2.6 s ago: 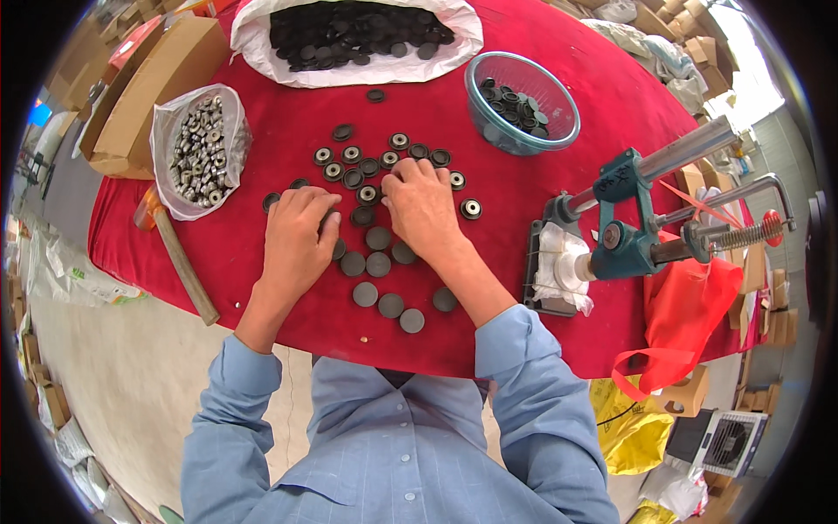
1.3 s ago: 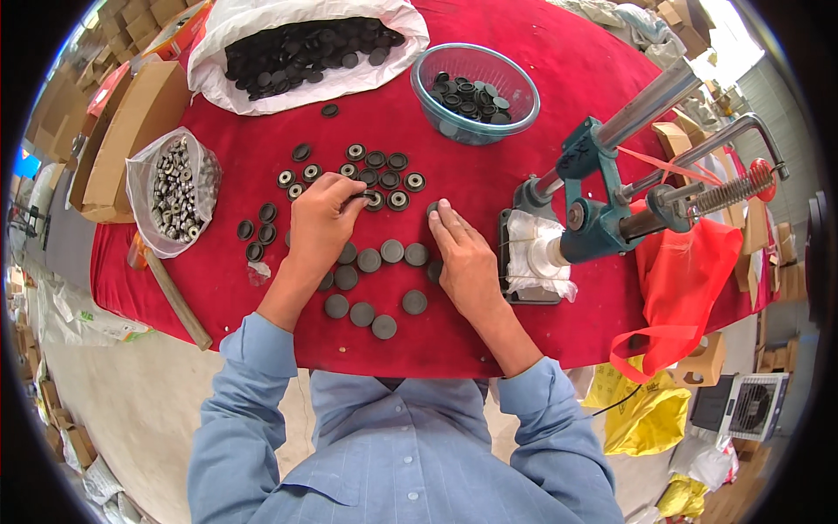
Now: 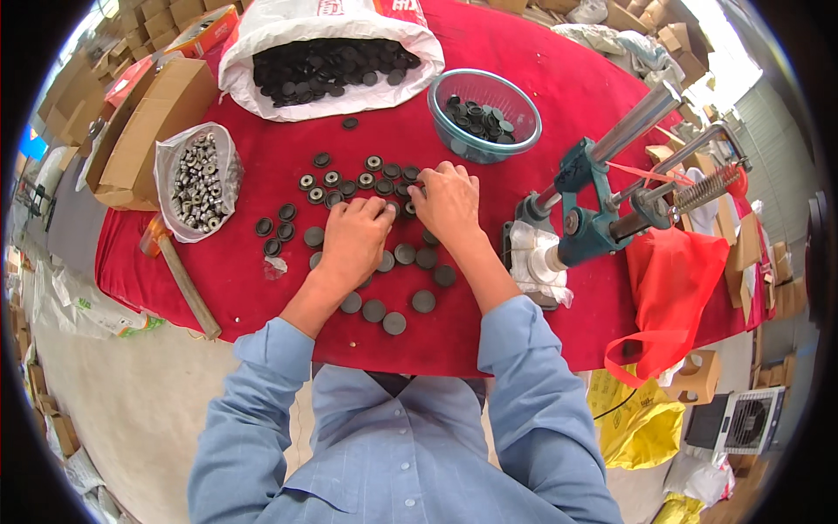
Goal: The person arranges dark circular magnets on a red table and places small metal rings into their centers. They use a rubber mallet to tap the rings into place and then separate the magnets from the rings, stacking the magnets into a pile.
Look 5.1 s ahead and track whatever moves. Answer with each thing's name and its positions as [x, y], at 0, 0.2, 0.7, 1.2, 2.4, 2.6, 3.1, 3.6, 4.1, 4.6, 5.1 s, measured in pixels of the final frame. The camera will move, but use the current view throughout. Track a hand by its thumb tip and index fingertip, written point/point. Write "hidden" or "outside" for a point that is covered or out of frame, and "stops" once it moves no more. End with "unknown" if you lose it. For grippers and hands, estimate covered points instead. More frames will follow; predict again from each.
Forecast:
dark round magnet: hidden hidden hidden hidden hidden hidden [413, 166] [386, 154] [372, 162] stops
left hand: [383, 228]/[391, 211] [387, 235]/[393, 218] [386, 235]/[392, 217] [374, 202]/[377, 181] [409, 219]/[414, 205] [410, 227]/[416, 209] [412, 241]/[415, 216] [293, 207]/[294, 198] [282, 231]/[275, 214] [278, 239]/[273, 219] [269, 239]/[263, 220]
right hand: [415, 194]/[424, 184] [406, 192]/[416, 184] [397, 196]/[402, 179] [439, 184]/[437, 172] [442, 211]/[427, 191] [440, 209]/[427, 193] [414, 176]/[415, 159] [391, 161]/[387, 149] [384, 171]/[379, 164] [388, 181]/[380, 170] [397, 186]/[399, 166]

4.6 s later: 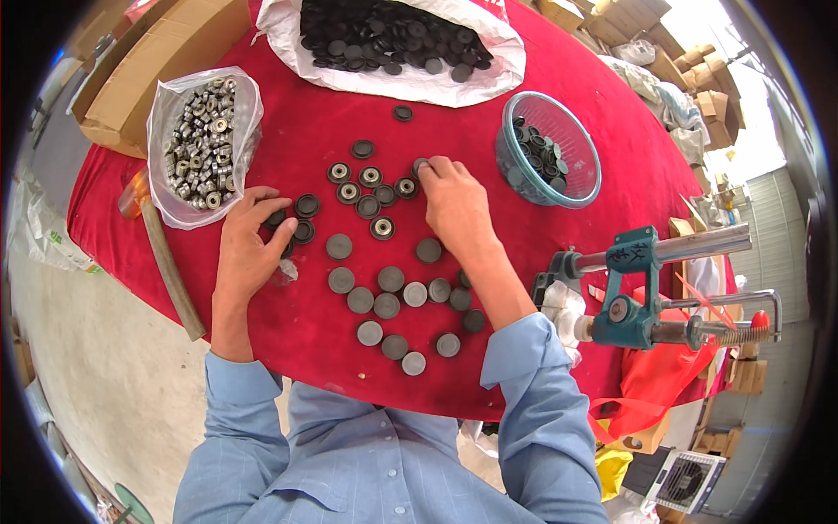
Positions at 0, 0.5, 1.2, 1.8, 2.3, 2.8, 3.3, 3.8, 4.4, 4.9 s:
dark round magnet: hidden hidden [422, 177] [404, 189] stops
dark round magnet: [275, 217] [272, 216] [266, 214] [269, 216] [284, 207] [321, 195] [355, 185] [355, 191] hidden hidden
left hand: [288, 227]/[287, 202] [276, 224]/[273, 199] [275, 217]/[271, 200] [274, 213]/[271, 196] [286, 211]/[286, 193] [346, 200]/[354, 183] [341, 205]/[355, 189] [343, 208]/[355, 193] [347, 207]/[358, 190] [361, 232]/[361, 214]
right hand: [429, 188]/[424, 173] [438, 197]/[445, 175] [425, 189]/[426, 169] [413, 192]/[408, 179] [408, 198]/[402, 176] [391, 203]/[397, 184] [392, 227]/[392, 218] [391, 231]/[388, 221] [400, 252]/[385, 229] [383, 154]/[383, 129]

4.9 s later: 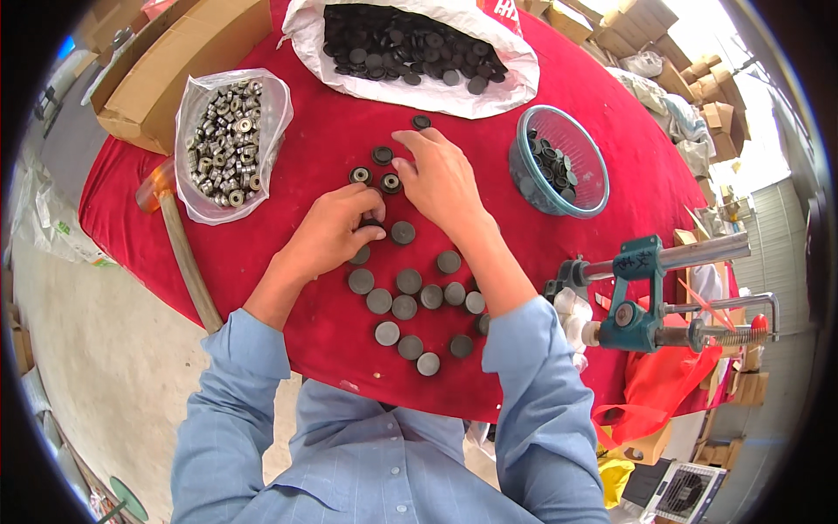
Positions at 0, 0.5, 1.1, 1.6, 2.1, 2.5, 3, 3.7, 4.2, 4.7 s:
dark round magnet: [360, 253] [360, 253] [360, 253] [360, 253] [340, 248] [344, 245] [344, 245] [344, 245] [367, 253] [372, 254]
dark round magnet: [382, 156] [394, 155] [389, 181] stops
dark round magnet: [371, 223] [350, 167] [360, 174] stops
left hand: [378, 236]/[378, 220] [350, 173]/[356, 159] [343, 195]/[361, 179] [310, 173]/[333, 151] [330, 240]/[318, 213] [318, 238]/[308, 232] [379, 176]/[367, 172] [332, 137]/[340, 119] [342, 256]/[353, 234] [350, 287]/[366, 258]
right hand: [401, 163]/[401, 138] [394, 162]/[400, 154] [401, 181]/[401, 174] [400, 201]/[390, 188] [415, 149]/[412, 137] [407, 128]/[417, 115] [582, 141]/[595, 130] [511, 339]/[514, 327] [499, 334]/[499, 325] [494, 337]/[492, 328]

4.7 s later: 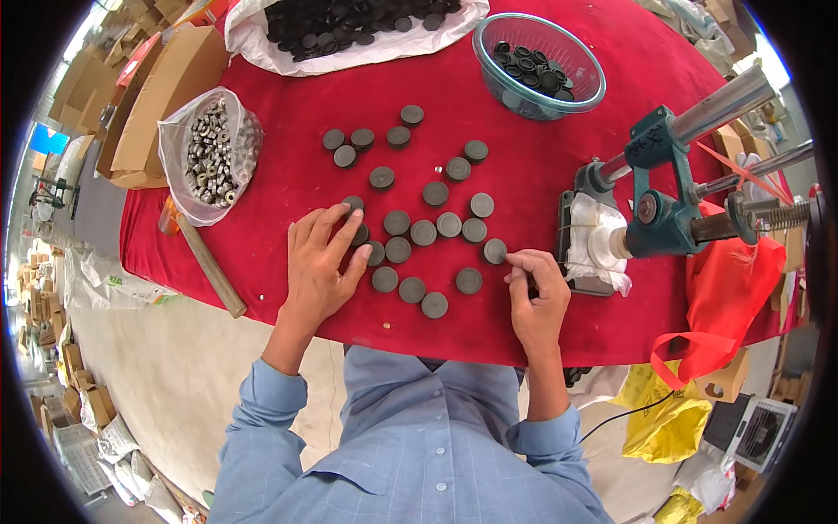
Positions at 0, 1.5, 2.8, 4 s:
dark round magnet: [469, 280] [451, 236] [449, 244] [449, 244]
dark round magnet: [398, 249] [381, 212] hidden hidden
dark round magnet: [375, 253] [355, 213] hidden hidden
dark round magnet: [397, 223] [389, 187] [392, 199] hidden
dark round magnet: [423, 233] [408, 209] [412, 217] [412, 217]
dark round magnet: [482, 204] [470, 191] [453, 178] [453, 178]
dark round magnet: [457, 169] [451, 173] [430, 168] [430, 168]
dark round magnet: [475, 151] [452, 151] stops
dark round magnet: [359, 234] [335, 199] hidden hidden
dark round magnet: [352, 206] [351, 183] hidden hidden
dark round magnet: [333, 139] [335, 138] [358, 169] hidden
left hand: [353, 245]/[358, 213] [362, 193]/[330, 136] [369, 233]/[370, 200] [385, 205]/[383, 164]
right hand: [517, 269]/[511, 258] [429, 207]/[476, 129] [428, 288]/[418, 276] [424, 299]/[413, 285]

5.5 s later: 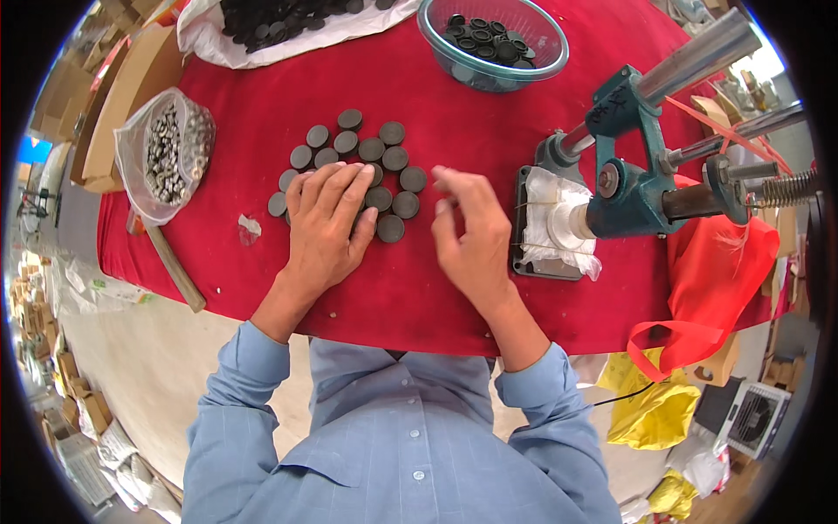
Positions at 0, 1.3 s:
left hand: [365, 214]/[369, 172] [369, 301]/[371, 280]
right hand: [445, 204]/[438, 173] [447, 227]/[426, 198]

